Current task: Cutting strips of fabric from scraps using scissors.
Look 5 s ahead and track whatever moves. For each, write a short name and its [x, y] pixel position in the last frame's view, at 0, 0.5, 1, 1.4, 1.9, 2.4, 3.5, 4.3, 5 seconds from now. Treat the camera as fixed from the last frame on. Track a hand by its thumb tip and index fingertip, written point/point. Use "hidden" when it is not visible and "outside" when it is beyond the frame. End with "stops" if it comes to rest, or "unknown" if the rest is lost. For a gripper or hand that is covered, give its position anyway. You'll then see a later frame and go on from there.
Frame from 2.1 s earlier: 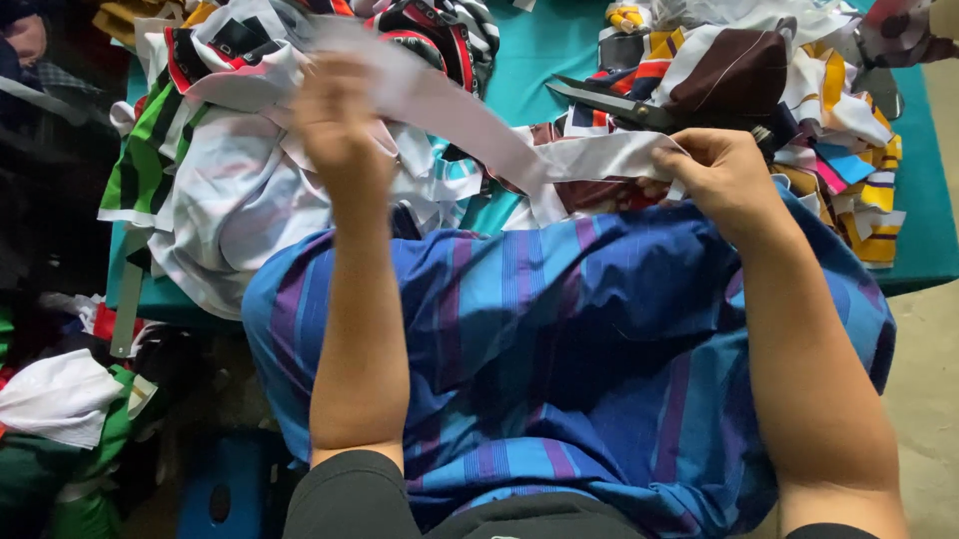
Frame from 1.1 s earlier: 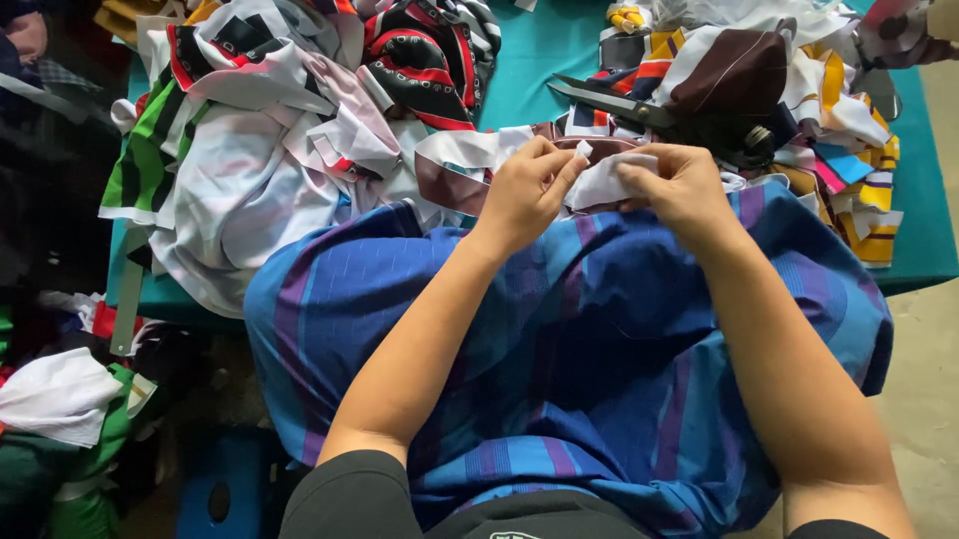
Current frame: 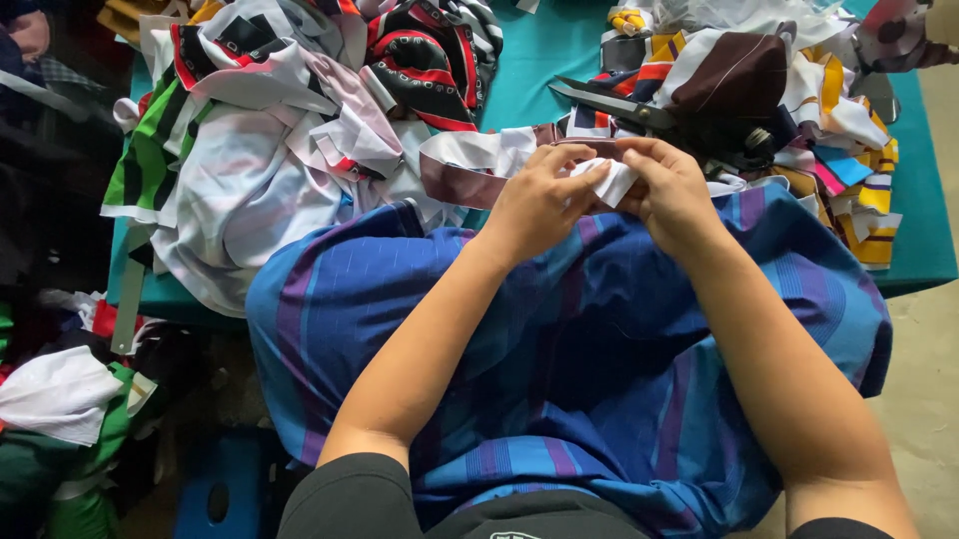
maroon and white fabric strip: [482, 168] [492, 170] [485, 167] [487, 168] [488, 168] [484, 169] [656, 148] [566, 146] [548, 154]
left hand: [594, 193]/[608, 168] [620, 210]/[615, 134] [597, 190]/[602, 182] [597, 196]/[598, 183] [603, 196]/[605, 186] [607, 203]/[595, 181] [430, 156]/[454, 142] [391, 126]/[364, 103] [367, 117]/[347, 99]
right hand: [628, 149]/[618, 144] [601, 162]/[615, 131] [609, 199]/[599, 147] [611, 209]/[598, 148] [618, 202]/[607, 152] [597, 184]/[597, 143] [888, 95]/[901, 68] [764, 133]/[759, 133] [744, 162]/[730, 163]

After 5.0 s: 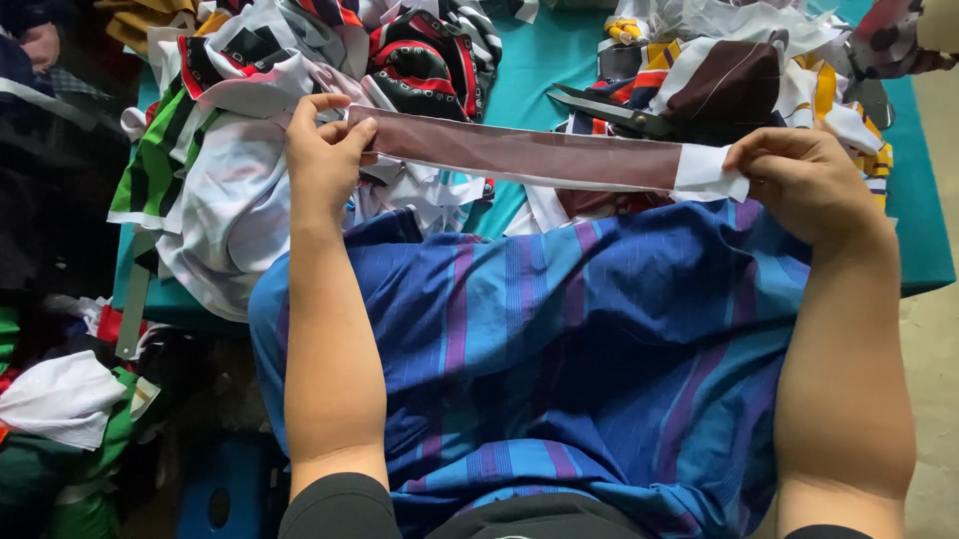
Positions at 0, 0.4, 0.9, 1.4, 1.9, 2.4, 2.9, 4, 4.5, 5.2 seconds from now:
maroon and white fabric strip: [547, 157] [538, 154] [543, 152] [541, 166] [539, 166] [539, 170] [546, 166] [566, 178] [577, 189] [567, 178]
left hand: [370, 122]/[351, 105] [369, 123]/[350, 104] [369, 124]/[362, 115] [387, 127]/[377, 115] [393, 127]/[384, 118] [399, 131]/[391, 120] [393, 127]/[387, 118] [538, 168]/[531, 162] [569, 187]/[561, 177] [587, 199]/[608, 244]
right hand: [740, 165]/[726, 166] [716, 168]/[705, 157] [717, 159]/[726, 152] [734, 160]/[703, 155] [683, 153]/[702, 121] [671, 159]/[672, 153] [694, 158]/[713, 118] [595, 180]/[603, 132] [575, 198]/[574, 167] [603, 164]/[607, 126]

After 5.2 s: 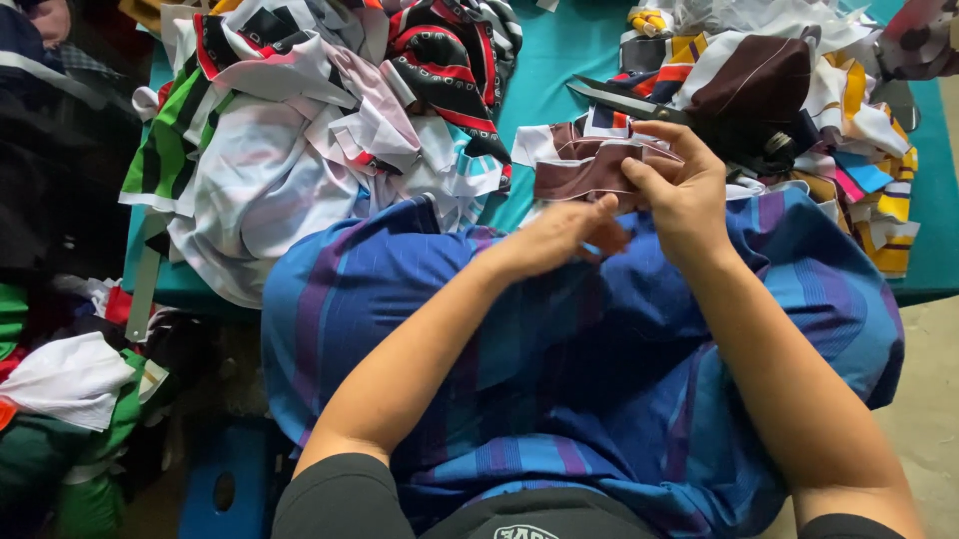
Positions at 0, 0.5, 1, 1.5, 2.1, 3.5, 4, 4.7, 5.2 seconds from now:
maroon and white fabric strip: [587, 174] [571, 150] [580, 144] [618, 226] [627, 208] [637, 167] [648, 155] stops
left hand: [609, 196]/[627, 243] [515, 118]/[537, 100] [503, 124]/[496, 112] [554, 230]/[547, 217] [539, 224]/[538, 217] [584, 182]/[583, 175] [580, 169]/[579, 165] [580, 171]/[582, 167] [578, 177]/[581, 177]
right hand: [626, 161]/[632, 122] [632, 165]/[632, 143] [660, 160]/[660, 151] [696, 216]/[684, 217] [714, 205]/[702, 207] [719, 139]/[713, 143] [729, 135]/[716, 135] [744, 135]/[730, 131] [740, 134]/[730, 135]

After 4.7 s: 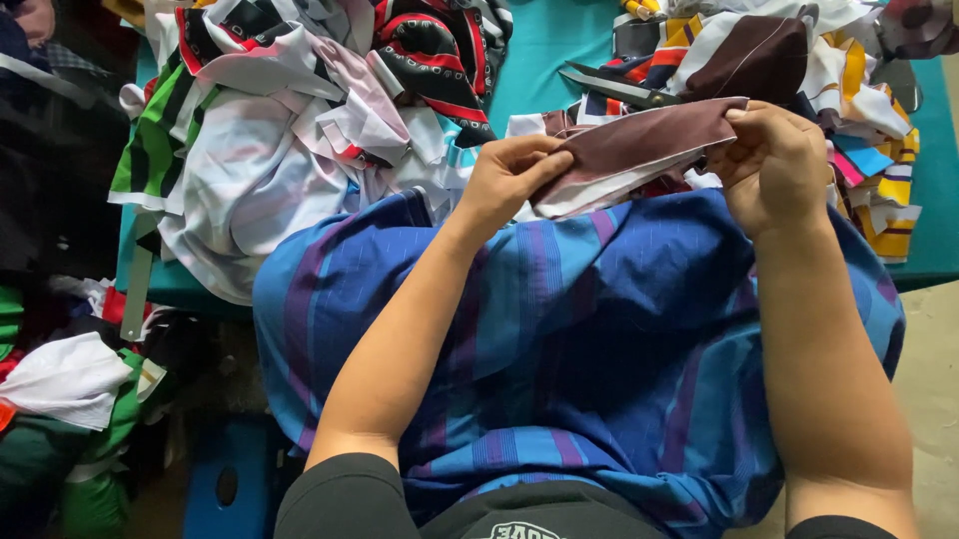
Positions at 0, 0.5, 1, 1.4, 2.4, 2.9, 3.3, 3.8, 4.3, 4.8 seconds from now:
maroon and white fabric strip: [641, 147] [640, 145] [633, 141] [626, 139] [615, 149] [627, 174] [632, 176] [634, 172] [610, 169] [631, 205]
left hand: [569, 160]/[571, 156] [567, 166]/[570, 166] [547, 159]/[558, 147] [542, 154]/[557, 149] [538, 160]/[522, 162] [557, 156]/[561, 203] [576, 216]/[572, 219] [591, 223]/[573, 211] [541, 180]/[539, 184] [595, 222]/[550, 234]
right hand: [737, 118]/[723, 115] [733, 118]/[722, 119] [724, 120]/[717, 127] [713, 123]/[710, 132] [702, 129]/[697, 135] [706, 129]/[705, 143] [700, 130]/[700, 145] [696, 136]/[699, 148] [691, 146]/[689, 155] [685, 180]/[665, 188]

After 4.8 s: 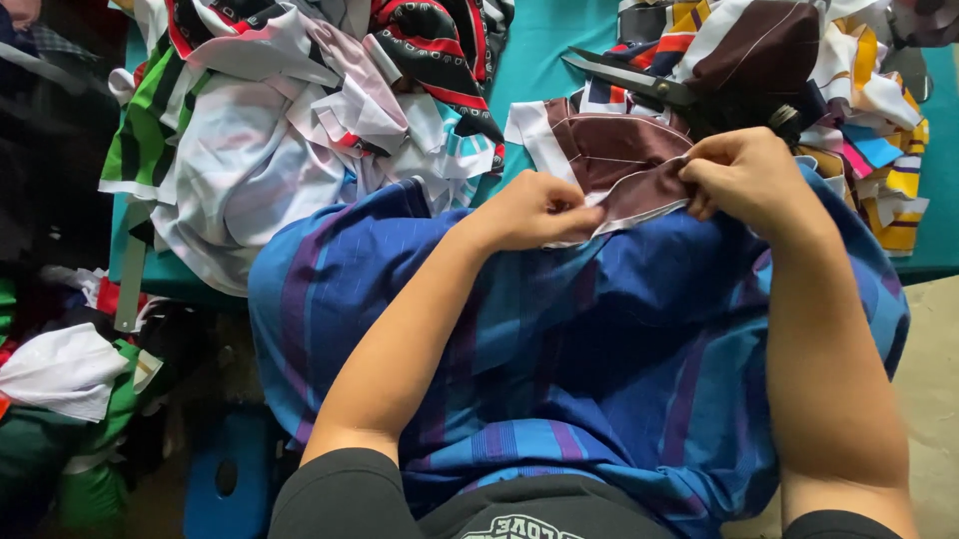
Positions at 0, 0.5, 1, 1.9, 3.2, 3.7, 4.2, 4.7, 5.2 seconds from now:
maroon and white fabric strip: [637, 196] [632, 214] [632, 208] [679, 176] [636, 136] [623, 134] [607, 140] [592, 166] [578, 180]
left hand: [600, 213]/[553, 226] [586, 239]/[583, 208] [574, 214]/[580, 213] [596, 212]/[591, 213] [535, 123]/[513, 149] [524, 129]/[503, 104] [517, 127]/[509, 129] [575, 150]/[564, 149] [584, 156]/[580, 163]
right hand: [693, 171]/[672, 178] [696, 194]/[682, 180] [696, 189]/[685, 180] [778, 148]/[786, 127] [753, 120]/[748, 116] [734, 124]/[723, 122] [702, 141]/[696, 133] [625, 153]/[626, 147] [586, 166]/[586, 164]

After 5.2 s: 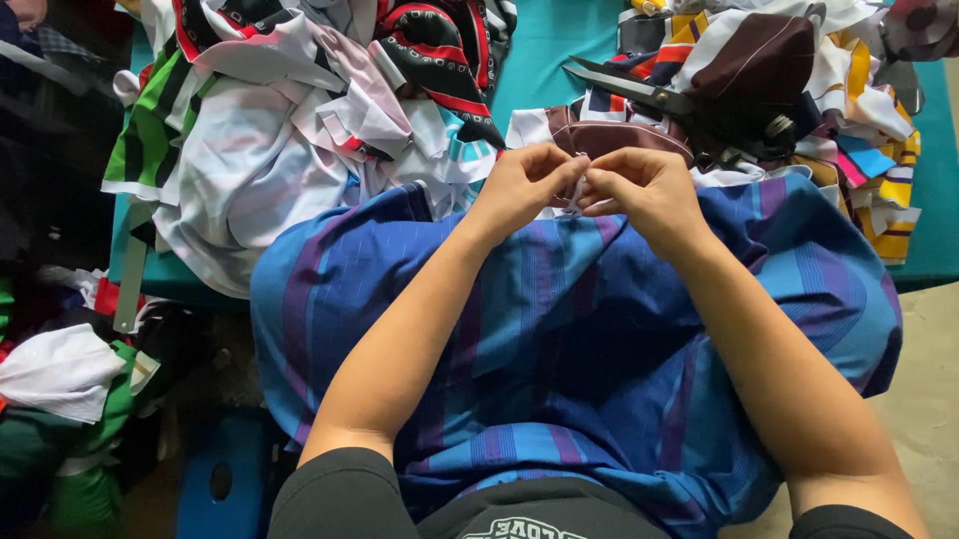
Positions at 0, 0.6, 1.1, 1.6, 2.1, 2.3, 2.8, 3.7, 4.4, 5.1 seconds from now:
maroon and white fabric strip: [578, 186] [584, 186] [583, 193] [586, 194] [595, 199] [585, 200] [590, 210] [592, 163] [582, 181] [580, 181]
left hand: [585, 163]/[581, 169] [598, 198]/[595, 180] [589, 201]/[588, 174] [571, 208]/[584, 197] [586, 201]/[600, 188] [577, 188]/[588, 177] [587, 183]/[584, 177] [566, 146]/[559, 147] [581, 167]/[570, 166] [582, 169]/[576, 170]
right hand: [587, 172]/[586, 171] [606, 176]/[611, 165] [629, 156]/[642, 155] [676, 180]/[704, 115] [584, 217]/[583, 155] [580, 206]/[577, 167] [585, 202]/[581, 196] [621, 156]/[621, 154] [583, 179]/[592, 164] [589, 182]/[592, 164]

